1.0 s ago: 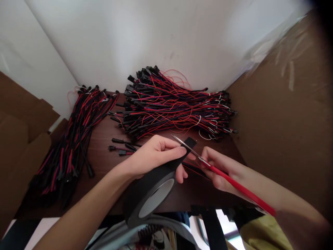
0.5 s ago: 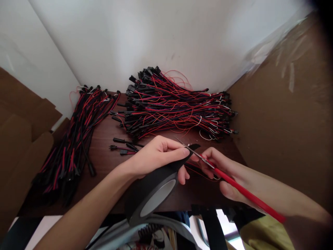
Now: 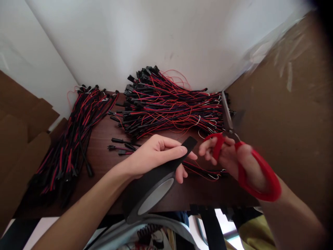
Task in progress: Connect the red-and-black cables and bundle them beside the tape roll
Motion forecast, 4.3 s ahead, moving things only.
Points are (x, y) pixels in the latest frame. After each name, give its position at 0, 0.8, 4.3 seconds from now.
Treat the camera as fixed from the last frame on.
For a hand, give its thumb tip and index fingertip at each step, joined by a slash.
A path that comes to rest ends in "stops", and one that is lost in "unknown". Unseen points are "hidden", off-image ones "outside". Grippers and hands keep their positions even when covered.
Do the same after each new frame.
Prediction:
red-handled scissors: (235, 144) (236, 129) hidden
left hand: (192, 148)/(200, 162) (194, 154)/(194, 167) (191, 152)/(191, 161)
right hand: (228, 142)/(206, 147) (192, 138)/(207, 130) unknown

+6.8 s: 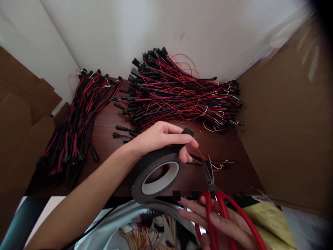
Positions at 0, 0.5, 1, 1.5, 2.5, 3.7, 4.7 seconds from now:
black tape roll: (158, 175) (157, 176) (161, 173) (176, 179) (181, 177) (184, 187) (168, 172)
red-handled scissors: (213, 194) (215, 196) (216, 198) (215, 197) (215, 199) (215, 205) hidden
left hand: (196, 138)/(198, 149) (198, 140)/(199, 149) (192, 129)/(198, 136) (215, 140)/(215, 151) (226, 145)/(223, 157) (245, 173)/(251, 189) (218, 149)/(221, 164)

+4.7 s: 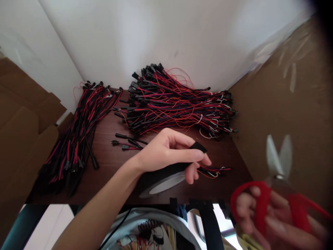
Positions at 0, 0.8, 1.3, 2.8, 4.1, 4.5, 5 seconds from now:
black tape roll: (164, 178) (152, 171) (154, 171) (157, 170) stops
red-handled scissors: hidden (236, 121) (239, 115) hidden (220, 164) (220, 164) (221, 168)
left hand: (208, 157)/(210, 171) (192, 167)/(195, 164) (191, 164)/(193, 152) (199, 136)/(203, 156) (199, 138)/(202, 158) stops

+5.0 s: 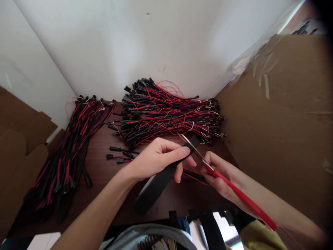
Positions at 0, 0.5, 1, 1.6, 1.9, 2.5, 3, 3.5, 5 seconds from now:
black tape roll: (155, 187) (153, 189) (152, 188) (153, 188) (153, 186) (152, 188) (151, 187) (154, 186) (151, 193)
red-handled scissors: (216, 177) (217, 181) (222, 159) (212, 158) (215, 160) stops
small piece of black tape: hidden hidden hidden hidden hidden (195, 144) (234, 148) (247, 207) hidden
left hand: (192, 148)/(197, 170) (197, 156)/(198, 179) (194, 157)/(200, 174) (191, 155)/(201, 170) (190, 155)/(198, 171) (194, 152)/(193, 174) (187, 150)/(188, 172) (187, 148)/(190, 168) (199, 164)/(194, 187)

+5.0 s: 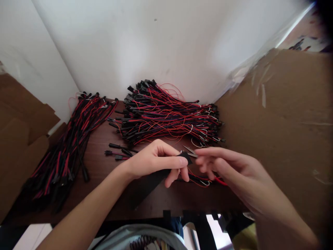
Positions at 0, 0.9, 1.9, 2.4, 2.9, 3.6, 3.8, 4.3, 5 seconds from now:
black tape roll: (147, 187) (146, 188) (163, 193) (145, 208) (145, 152) (81, 140) (83, 141) (87, 144) (87, 144)
red-and-black cable with connectors: (191, 178) (191, 178) (191, 178) (191, 178) (191, 178) (159, 168) (158, 161) (158, 159) (141, 161)
left hand: (195, 162)/(188, 184) (190, 156)/(199, 175) (176, 222)/(177, 152) (160, 205)/(153, 140) (137, 140)/(130, 119) (95, 151)/(114, 145) (112, 153)/(121, 149) (126, 152)/(129, 154) (128, 152)/(128, 152)

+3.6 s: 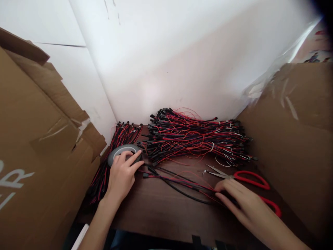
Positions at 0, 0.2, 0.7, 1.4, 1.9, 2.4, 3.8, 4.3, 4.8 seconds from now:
red-and-black cable with connectors: (185, 185) (183, 177) (183, 175) (168, 175) stops
left hand: (131, 165)/(145, 161) (143, 168)/(150, 164) (154, 168)/(157, 169) (156, 167)/(157, 168) (164, 172)/(168, 171) (166, 170)/(167, 170) (168, 172)/(169, 172) (170, 168)/(170, 172) (166, 169)/(172, 168)
right hand: (219, 192)/(218, 196) (224, 182)/(221, 182) (219, 155)/(215, 155) (168, 168)/(168, 170) (171, 169)/(172, 173) (175, 169)/(174, 173) (180, 172)/(179, 175) (178, 171)/(172, 172) (179, 168)/(176, 171)

